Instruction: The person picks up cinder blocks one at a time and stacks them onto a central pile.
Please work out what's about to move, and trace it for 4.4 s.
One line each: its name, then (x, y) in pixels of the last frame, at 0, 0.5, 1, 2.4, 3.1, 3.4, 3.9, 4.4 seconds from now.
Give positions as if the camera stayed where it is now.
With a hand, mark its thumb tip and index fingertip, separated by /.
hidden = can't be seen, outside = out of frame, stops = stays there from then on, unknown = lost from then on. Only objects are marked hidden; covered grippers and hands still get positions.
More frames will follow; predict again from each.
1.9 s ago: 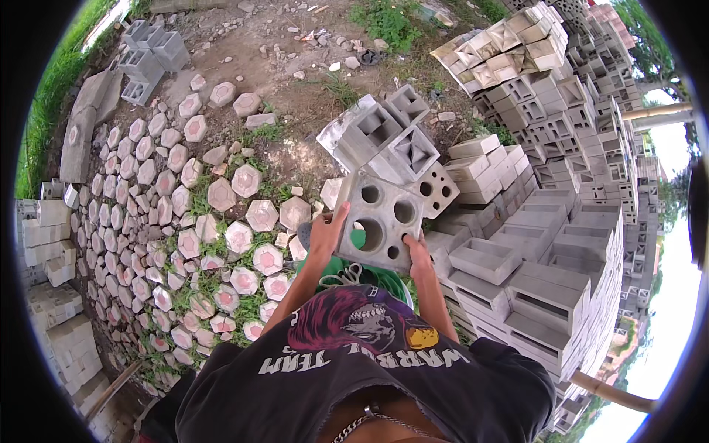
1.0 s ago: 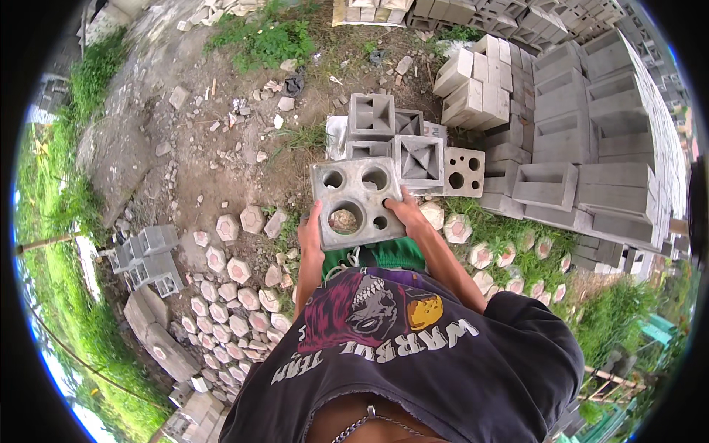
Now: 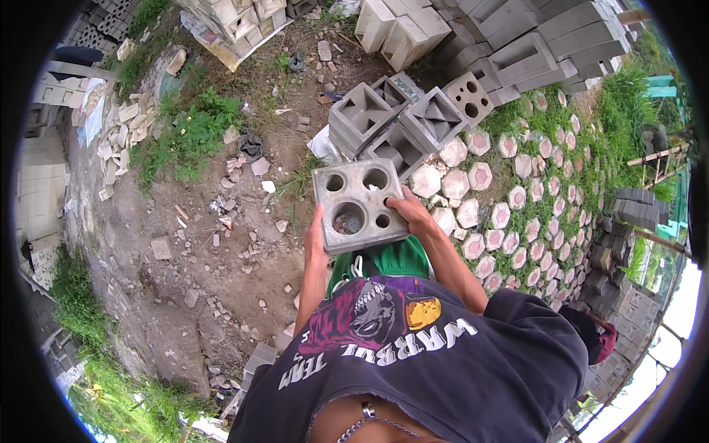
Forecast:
light gray cinder block with round holes: (359, 205) (335, 120) (342, 127) (346, 128) (368, 104) stops
left hand: (319, 207)/(330, 210) (295, 123)/(310, 129) (316, 131)/(321, 138) (318, 127)/(317, 122) (343, 105)/(340, 98) (344, 108)/(340, 104) (353, 82)/(359, 96) (353, 84)/(360, 95)
right hand: (386, 204)/(390, 190) (359, 129)/(371, 120) (354, 146)/(375, 154) (352, 151)/(366, 152) (373, 126)/(388, 127) stops

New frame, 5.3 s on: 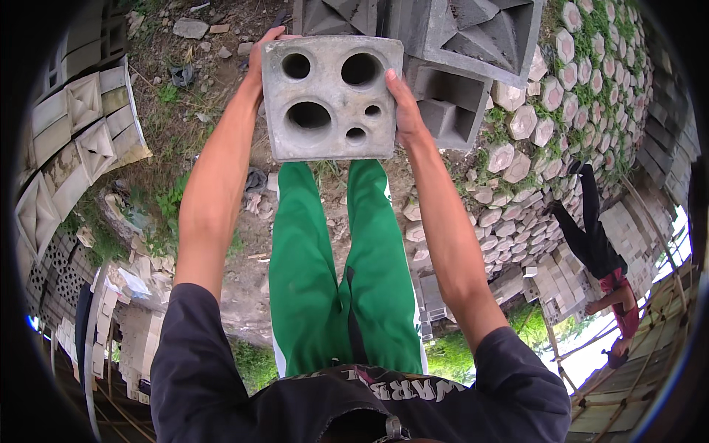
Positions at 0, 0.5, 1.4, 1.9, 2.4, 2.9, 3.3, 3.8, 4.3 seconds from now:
left hand: (285, 29)/(304, 37) (278, 27)/(301, 34) (263, 54)/(295, 54) (287, 199)/(291, 195) (360, 239)/(342, 233) (499, 249)/(481, 253) (607, 229)/(594, 238) (684, 141)/(677, 147) unknown
right hand: (389, 72)/(378, 64) (386, 72)/(374, 65) (378, 78)/(385, 70) (462, 239)/(447, 244) (481, 283)/(477, 282) (547, 291)/(539, 293) (599, 263)/(591, 267) (666, 207)/(666, 205) (682, 171)/(682, 177)

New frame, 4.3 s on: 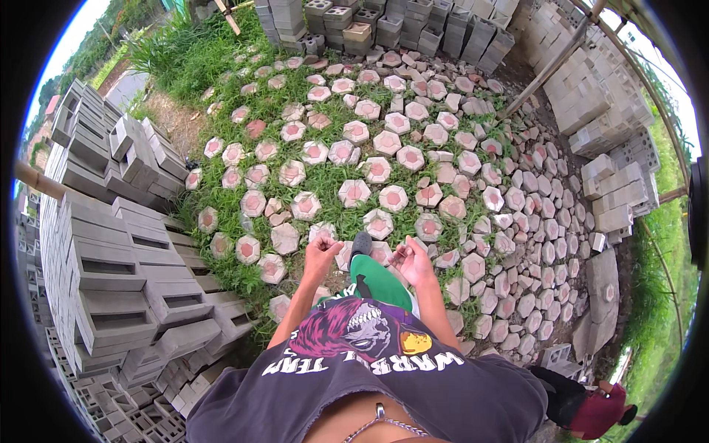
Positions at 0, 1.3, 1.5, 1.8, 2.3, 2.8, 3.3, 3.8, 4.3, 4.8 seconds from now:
left hand: (340, 243)/(333, 245) (338, 31)/(340, 34) (338, 28)/(338, 30) (344, 9)/(342, 12) outside/(351, 3) outside outside/(367, 2) outside/(369, 1) (368, 2)/(363, 5) (350, 10)/(352, 18)
right hand: (410, 237)/(412, 253) (392, 45)/(391, 48) (390, 32)/(389, 34) (389, 8)/(387, 11) (388, 8)/(386, 10) (383, 1)/(383, 6) (383, 2)/(389, 7) (383, 4)/(387, 8) (384, 5)/(385, 7) (379, 10)/(381, 13)

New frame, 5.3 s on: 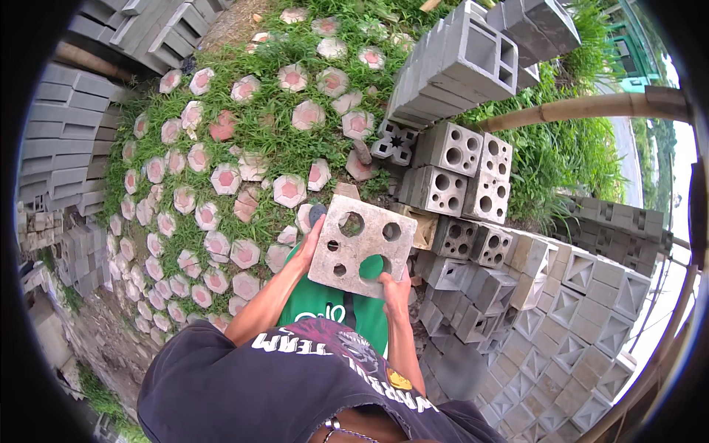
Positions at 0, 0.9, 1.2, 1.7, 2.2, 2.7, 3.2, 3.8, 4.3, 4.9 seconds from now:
brownish cinder block with round holes: (362, 246) (157, 213) (137, 224) (89, 238) (69, 240) (60, 259) (64, 282) (69, 312) (77, 334) (75, 344)
left hand: (324, 216)/(343, 221) (163, 253)/(167, 225) (154, 265)/(152, 237) (109, 271)/(108, 251) (86, 270)/(85, 252) (79, 285)/(76, 268) (82, 305)/(80, 289) (86, 328)/(83, 314) (93, 349)/(89, 336) (89, 358)/(86, 348)
right hand: (381, 277)/(389, 259) (165, 168)/(182, 172) (138, 183)/(157, 183) (87, 202)/(98, 204) (66, 211)/(75, 213) (55, 240)/(65, 240) (58, 266)/(66, 265) (62, 297)/(69, 293) (71, 322)/(77, 316) (70, 333)/(76, 330)

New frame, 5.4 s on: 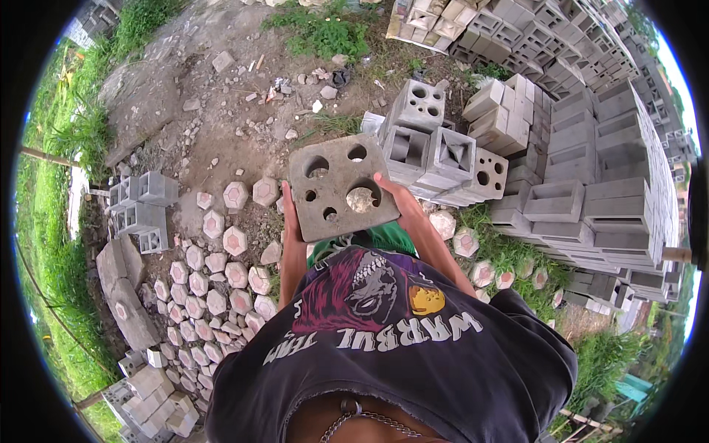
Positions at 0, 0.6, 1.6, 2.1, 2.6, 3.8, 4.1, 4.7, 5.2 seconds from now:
brownish cinder block with round holes: (343, 187) (359, 119) (422, 98) (370, 127) (371, 145) (373, 154) (372, 157) (376, 156) (394, 154)
left hand: (283, 183)/(313, 175) (306, 105)/(331, 108) (424, 63)/(431, 85) (383, 102)/(374, 120) (383, 122)/(371, 135) (366, 126)/(366, 137) (357, 131)/(361, 140) (363, 130)/(367, 138) (386, 123)/(387, 134)
right hand: (379, 176)/(370, 182) (394, 116)/(382, 125) (434, 114)/(422, 119) (360, 143)/(354, 146) (365, 157)/(361, 164) (371, 170)/(367, 176) (376, 174)/(372, 178) (378, 176)/(374, 177) (399, 177)/(393, 175)

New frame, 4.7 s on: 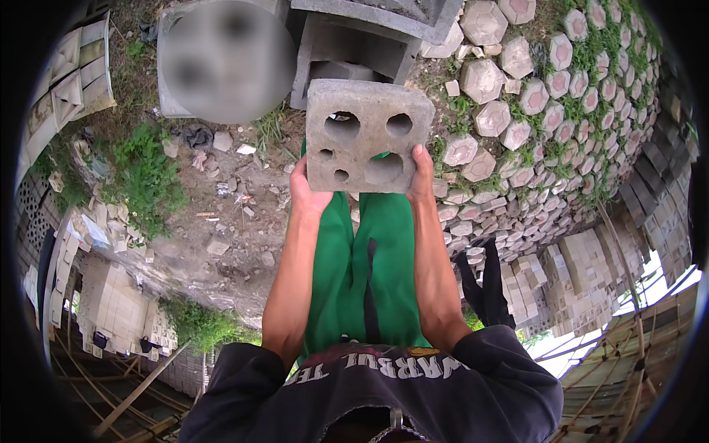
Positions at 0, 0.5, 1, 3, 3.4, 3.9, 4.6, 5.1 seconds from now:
light gray cinder block with round holes: (222, 61) (222, 61) (222, 61) (222, 61) (222, 61) (222, 61) (223, 54) (227, 48)
brownish cinder block with round holes: (368, 137) (364, 100) (360, 96) (352, 81) (354, 81) (341, 83) stops
left hand: (308, 154)/(322, 143) (285, 115)/(306, 102) (272, 111)/(304, 95) (267, 91)/(286, 68) (265, 120)/(291, 97) (219, 165)/(241, 184) (210, 66)/(192, 42) (201, 68)/(206, 53)
right hand: (416, 145)/(405, 132) (426, 105)/(406, 96) (414, 114)/(400, 105) (392, 86)/(409, 64) (395, 83)/(402, 72) (344, 93)/(336, 107) (261, 61)/(298, 43) (269, 59)/(301, 33)

